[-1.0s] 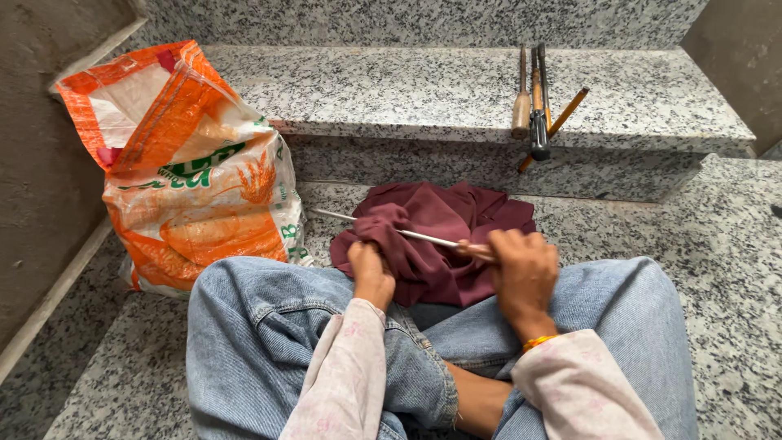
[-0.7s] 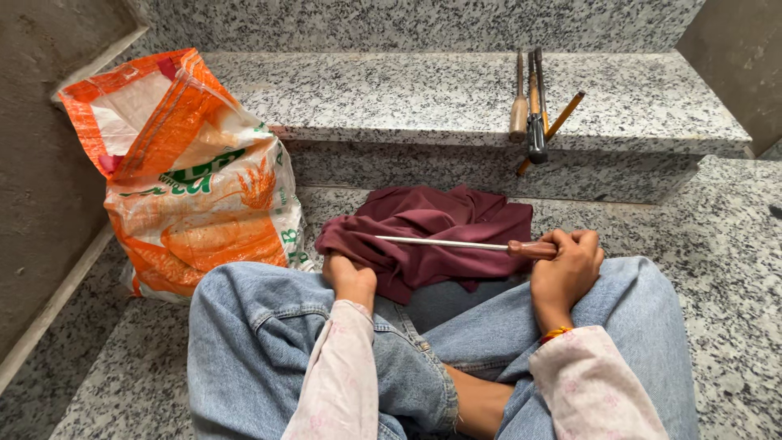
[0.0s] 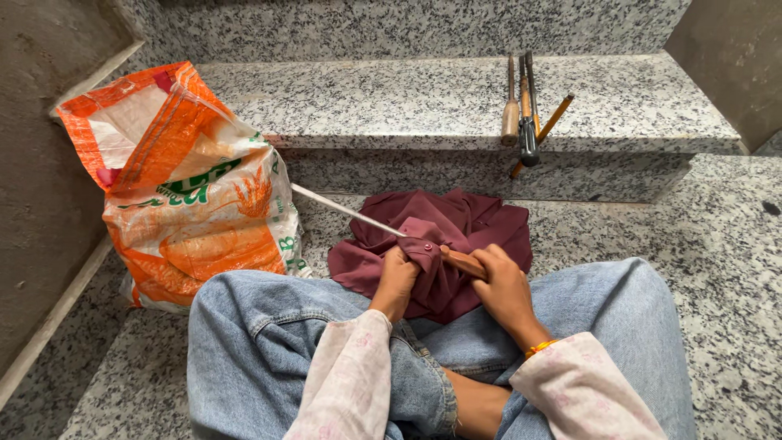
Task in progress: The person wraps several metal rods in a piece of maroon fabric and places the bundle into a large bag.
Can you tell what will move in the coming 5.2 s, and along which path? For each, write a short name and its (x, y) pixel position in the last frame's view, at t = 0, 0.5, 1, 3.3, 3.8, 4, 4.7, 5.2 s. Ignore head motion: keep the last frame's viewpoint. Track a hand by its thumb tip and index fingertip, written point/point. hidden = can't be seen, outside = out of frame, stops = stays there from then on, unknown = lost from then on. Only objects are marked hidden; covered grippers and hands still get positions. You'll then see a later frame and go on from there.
long screwdriver with reddish-brown handle: (395, 232) (434, 249) (424, 250) (565, 108) (575, 109) (573, 83) (525, 103) (525, 103)
left hand: (428, 255)/(435, 254) (339, 247)/(337, 244) (331, 249)/(331, 243) unknown
right hand: (475, 279)/(470, 260) (525, 263)/(519, 252) (517, 266)/(512, 255) (567, 143)/(574, 123) (578, 141)/(589, 123) (553, 147)/(557, 118) (401, 193)/(386, 174) (310, 175)/(282, 152)

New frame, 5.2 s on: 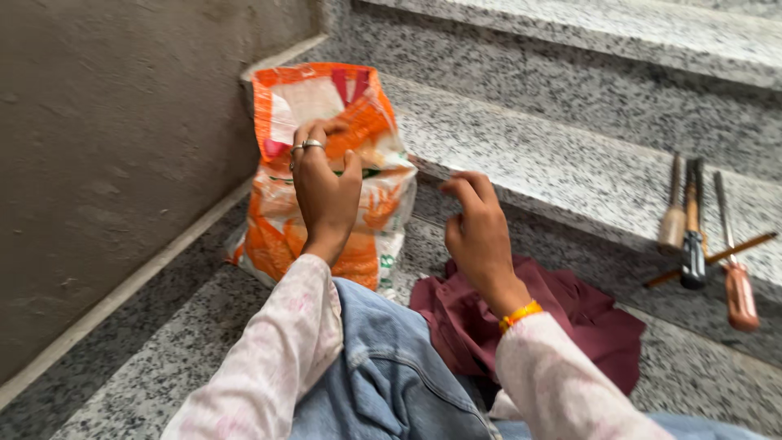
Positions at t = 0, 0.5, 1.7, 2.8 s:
orange and white woven bag: (328, 181) (327, 174) (341, 203) (361, 198)
left hand: (351, 153)/(345, 134) (324, 120)/(329, 127) (316, 247)/(316, 214) (353, 196)/(348, 185)
right hand: (461, 217)/(446, 187) (366, 145)/(349, 112) (393, 194)/(395, 169) (388, 169)/(387, 157)

